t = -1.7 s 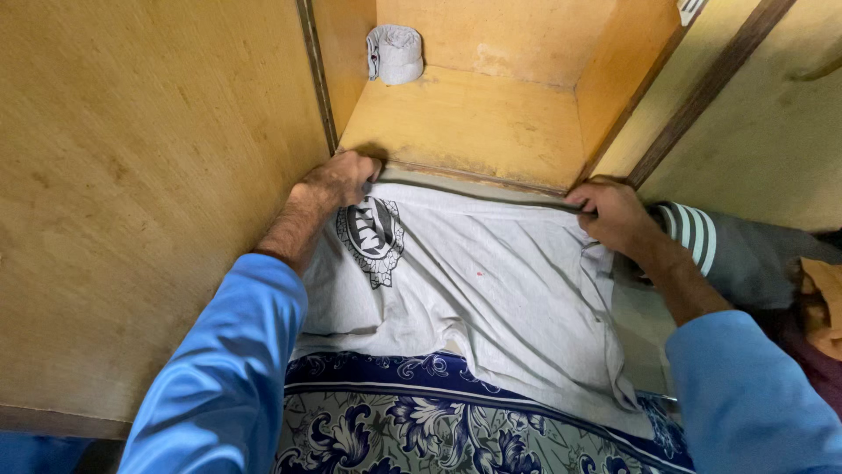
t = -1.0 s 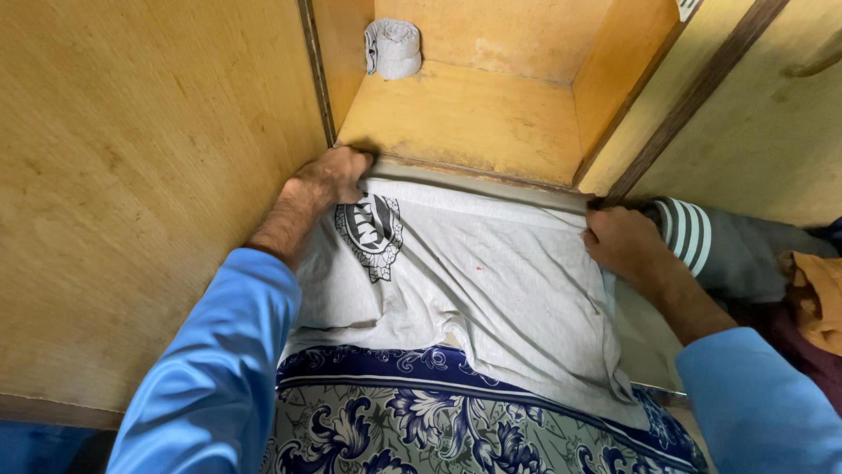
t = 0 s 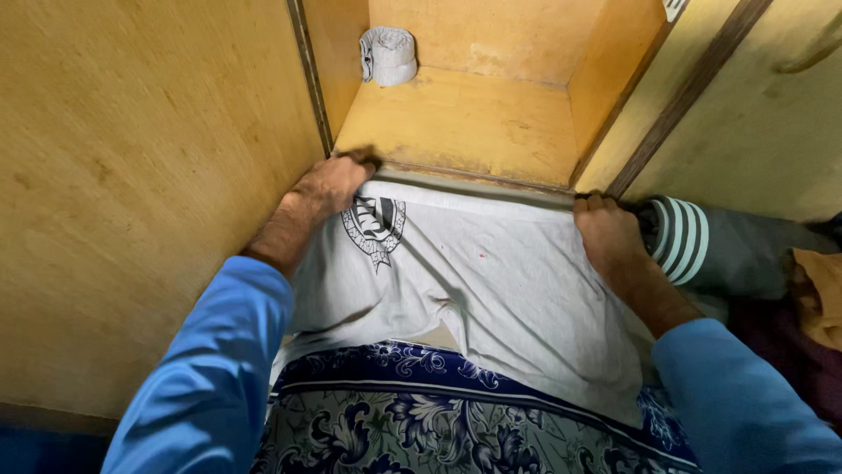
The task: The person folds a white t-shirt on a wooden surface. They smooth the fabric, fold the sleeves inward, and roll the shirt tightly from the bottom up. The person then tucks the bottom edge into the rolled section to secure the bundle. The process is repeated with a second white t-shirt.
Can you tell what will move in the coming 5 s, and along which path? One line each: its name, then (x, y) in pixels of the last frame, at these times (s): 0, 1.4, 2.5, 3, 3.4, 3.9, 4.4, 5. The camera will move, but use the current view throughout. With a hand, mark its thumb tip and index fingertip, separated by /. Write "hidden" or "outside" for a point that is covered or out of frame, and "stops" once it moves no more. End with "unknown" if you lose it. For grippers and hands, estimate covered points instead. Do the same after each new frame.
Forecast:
left hand: (358, 178)/(373, 172) (352, 194)/(366, 184) (356, 221)/(366, 206) (342, 205)/(360, 186) (334, 205)/(329, 199) (341, 197)/(355, 184) (339, 208)/(351, 202) (338, 211)/(363, 184)
right hand: (592, 223)/(584, 207) (576, 229)/(574, 220) (574, 241)/(572, 230) (587, 234)/(582, 228) (600, 234)/(580, 220) (597, 239)/(591, 229) (564, 228)/(563, 220) (578, 249)/(569, 232)

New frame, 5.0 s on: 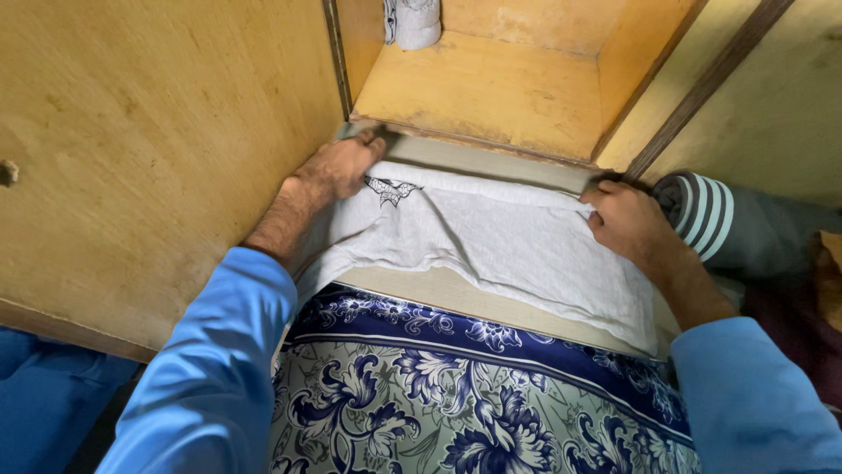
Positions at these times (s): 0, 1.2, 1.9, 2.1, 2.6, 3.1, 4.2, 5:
left hand: (355, 169)/(380, 143) (371, 178)/(379, 158) (367, 178)/(385, 156) (368, 174)/(384, 156) (369, 182)/(385, 158) (374, 172)/(382, 149) (382, 177)/(396, 143) (366, 161)/(389, 144)
right hand: (595, 218)/(587, 201) (596, 207)/(593, 199) (584, 199)/(576, 180) (586, 209)/(584, 193) (594, 219)/(584, 210) (589, 209)/(591, 192) (611, 204)/(610, 194) (620, 227)/(604, 201)

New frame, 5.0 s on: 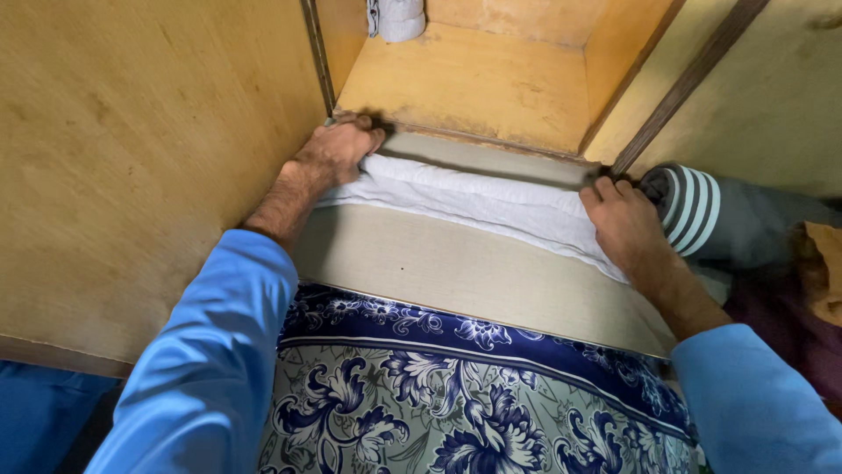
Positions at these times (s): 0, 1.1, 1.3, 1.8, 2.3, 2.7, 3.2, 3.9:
left hand: (351, 163)/(375, 145) (343, 159)/(359, 149) (359, 169)/(355, 153) (383, 172)/(386, 161) (385, 190)/(379, 177) (382, 184)/(401, 161) (379, 195)/(396, 173) (452, 201)/(466, 188)
right hand: (606, 224)/(590, 198) (587, 214)/(594, 187) (579, 205)/(588, 201) (577, 208)/(582, 188) (590, 224)/(574, 210) (578, 224)/(585, 213) (579, 241)/(581, 231) (632, 337)/(649, 329)

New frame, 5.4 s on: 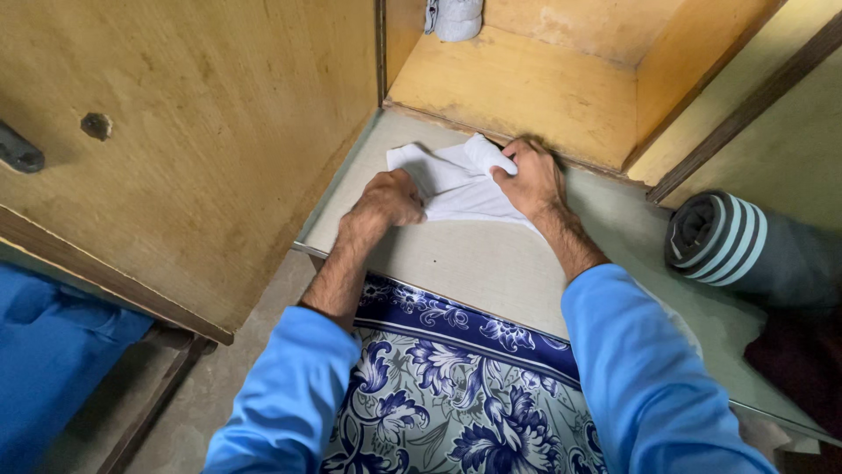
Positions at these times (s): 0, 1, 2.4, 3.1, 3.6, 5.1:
left hand: (413, 216)/(409, 205) (440, 210)/(398, 180) (446, 207)/(407, 179) (417, 190)/(382, 146) (416, 204)/(410, 167) (454, 188)/(433, 155)
right hand: (494, 170)/(507, 152) (479, 171)/(487, 157) (455, 185)/(458, 177) (439, 201)/(445, 178) (442, 199)/(433, 178) (465, 189)/(466, 165)

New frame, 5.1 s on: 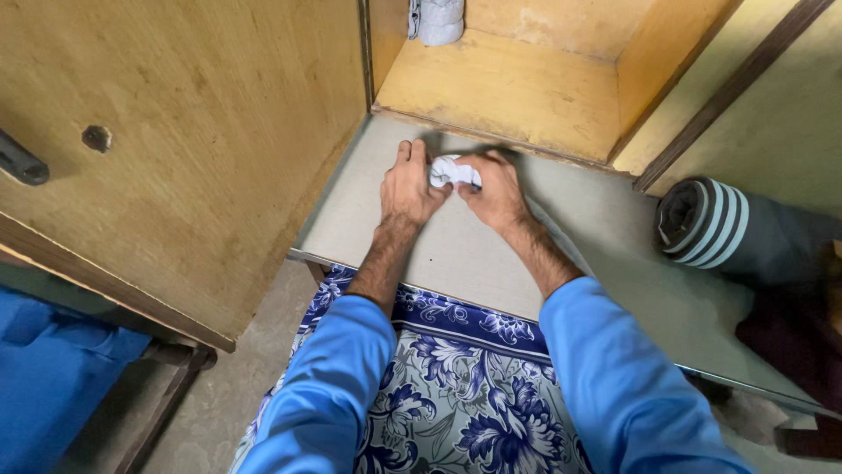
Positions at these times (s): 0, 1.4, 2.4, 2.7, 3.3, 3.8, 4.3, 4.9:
left hand: (448, 188)/(426, 157) (469, 199)/(440, 169) (438, 170)/(432, 177) (444, 164)/(435, 153) (469, 213)/(453, 146) (473, 202)/(448, 166) (473, 198)/(447, 165) (475, 192)/(445, 157)
right hand: (458, 188)/(459, 165) (456, 214)/(456, 147) (469, 211)/(477, 164) (468, 212)/(476, 167) (474, 211)/(465, 182) (494, 190)/(493, 153) (503, 192)/(501, 171) (513, 170)/(504, 158)

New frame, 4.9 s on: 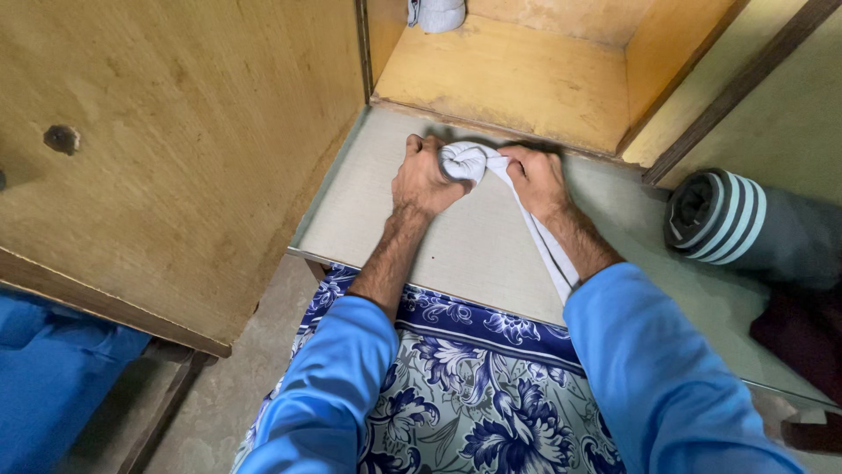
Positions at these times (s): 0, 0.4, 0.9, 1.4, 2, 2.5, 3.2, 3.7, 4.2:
left hand: (472, 185)/(440, 149) (488, 178)/(447, 146) (448, 197)/(457, 157) (443, 206)/(467, 143) (447, 203)/(460, 150) (474, 214)/(479, 169) (488, 208)/(476, 165) (500, 199)/(480, 157) (489, 215)/(490, 173)
right hand: (511, 161)/(501, 148) (492, 169)/(488, 147) (456, 182)/(475, 147) (474, 191)/(485, 144) (508, 190)/(499, 174) (497, 185)/(498, 166) (516, 218)/(515, 206) (522, 208)/(520, 203) (518, 196)/(525, 187)

